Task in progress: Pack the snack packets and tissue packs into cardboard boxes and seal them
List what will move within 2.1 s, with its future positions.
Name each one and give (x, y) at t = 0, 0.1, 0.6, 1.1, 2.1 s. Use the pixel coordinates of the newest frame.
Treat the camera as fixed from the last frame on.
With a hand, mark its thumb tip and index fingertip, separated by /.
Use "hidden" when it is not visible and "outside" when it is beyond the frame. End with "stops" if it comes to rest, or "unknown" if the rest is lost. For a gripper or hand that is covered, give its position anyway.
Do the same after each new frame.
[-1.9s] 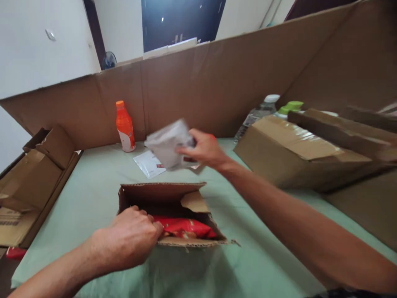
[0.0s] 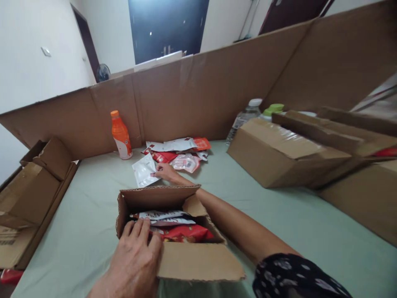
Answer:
plain cardboard box with ragged flaps: (174, 232) (172, 232) (167, 226) (168, 226) (169, 219)
white pouch with maroon mark: (146, 171) (150, 170) (173, 158) (152, 217) (162, 206)
left hand: (150, 272)/(156, 243) (150, 271)/(156, 243) (149, 263)/(155, 241) (152, 266)/(155, 248) (132, 242)/(119, 223)
right hand: (150, 170)/(152, 167) (153, 168)/(154, 165) (185, 160)/(177, 160) (180, 210)/(165, 215) (180, 181)/(180, 187)

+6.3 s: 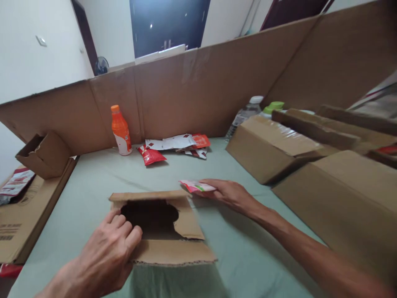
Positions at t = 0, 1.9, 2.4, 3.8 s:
cardboard box with shiny clear tape: (161, 228) (148, 202) (148, 210) (154, 214)
pink snack pouch: (197, 187) (207, 209) (207, 209) (201, 171)
white nut pouch with maroon diamonds: (171, 142) (164, 115) (148, 200) (159, 217)
left hand: (121, 251)/(133, 249) (115, 214)/(128, 219) (115, 222)/(118, 232) (129, 237)/(138, 240)
right hand: (207, 189)/(196, 185) (171, 117)/(169, 121) (161, 201)/(163, 212) (225, 189)/(201, 171)

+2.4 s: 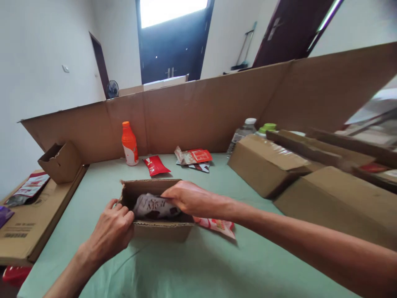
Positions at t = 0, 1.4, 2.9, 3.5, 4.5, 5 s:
cardboard box with shiny clear tape: (156, 211) (159, 218) (168, 224) hidden (172, 231) (155, 220)
pink snack pouch: (217, 225) (204, 179) (163, 222) (161, 229) hidden hidden
white nut pouch with maroon diamonds: (155, 207) (165, 225) (173, 236) (171, 243) hidden hidden
left hand: (127, 221)/(130, 230) (139, 235)/(147, 241) (142, 243)/(155, 239) unknown
right hand: (168, 203)/(170, 213) (221, 189)/(203, 177) (195, 223)/(184, 220) (204, 174)/(199, 174) (207, 270)/(188, 215) (193, 249)/(183, 207)

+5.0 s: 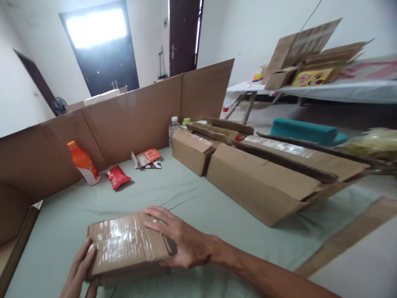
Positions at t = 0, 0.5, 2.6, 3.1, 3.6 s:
cardboard box with shiny clear tape: (127, 247) (185, 160) (178, 181) stops
small cardboard box with curved inner flaps: (11, 211) (11, 211) (104, 268) (115, 253) outside
orange and beige Three Squirrels pouch: (146, 157) (146, 157) (127, 179) (127, 171) (114, 206)
left hand: (98, 261)/(103, 237) (162, 228)/(160, 205) outside outside (80, 283)/(59, 227)
right hand: (162, 268)/(143, 224) (184, 171)/(197, 157) (130, 191)/(129, 188) (117, 172)/(119, 168) (115, 152)/(118, 159)

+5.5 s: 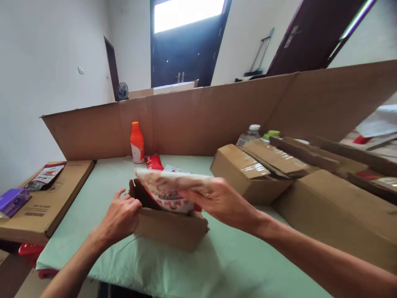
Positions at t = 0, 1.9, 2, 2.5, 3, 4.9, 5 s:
small cardboard box with curved inner flaps: (167, 217) (187, 222) (184, 220) (186, 217) (189, 226) (223, 236) (194, 234)
orange and beige Three Squirrels pouch: (174, 190) (186, 230) stops
white pouch with maroon diamonds: (172, 169) (253, 136) (251, 161) (167, 224) (180, 218) hidden hidden
small red snack bag: (154, 162) (154, 162) (154, 162) (154, 162) (154, 162) (181, 195) (178, 186)
left hand: (133, 216)/(140, 217) (157, 238)/(164, 245) (158, 237)/(164, 243) (147, 232)/(162, 220) (149, 230)/(167, 232) (153, 237)/(156, 246) (150, 237)/(153, 249)
right hand: (181, 188)/(176, 193) (229, 157)/(213, 152) (230, 173)/(220, 170) (184, 230)/(180, 235) unknown

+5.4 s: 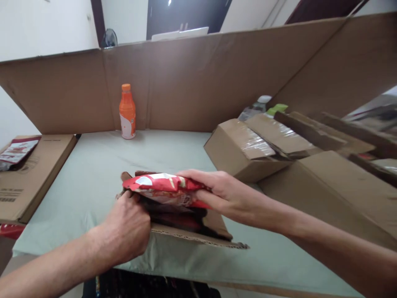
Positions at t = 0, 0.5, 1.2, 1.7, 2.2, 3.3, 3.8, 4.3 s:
small cardboard box with curved inner flaps: (180, 215) (178, 209) (183, 203) (182, 203) (178, 195) (176, 196) (173, 192) (193, 203)
small red snack bag: (167, 187) (159, 197) (171, 195) (171, 195) hidden hidden hidden hidden
left hand: (140, 225)/(140, 224) (139, 223)/(137, 227) (137, 215)/(140, 193) (137, 199)/(133, 179) (135, 195)/(143, 184) (137, 194)/(137, 167) (138, 190)/(147, 186) (152, 202)/(164, 190)
right hand: (191, 189)/(172, 188) (175, 197)/(171, 199) (234, 199)/(211, 180) (223, 194)/(195, 182) (197, 216)/(194, 188) (205, 218)/(195, 197) (197, 219)/(185, 196) (230, 237)/(216, 210)

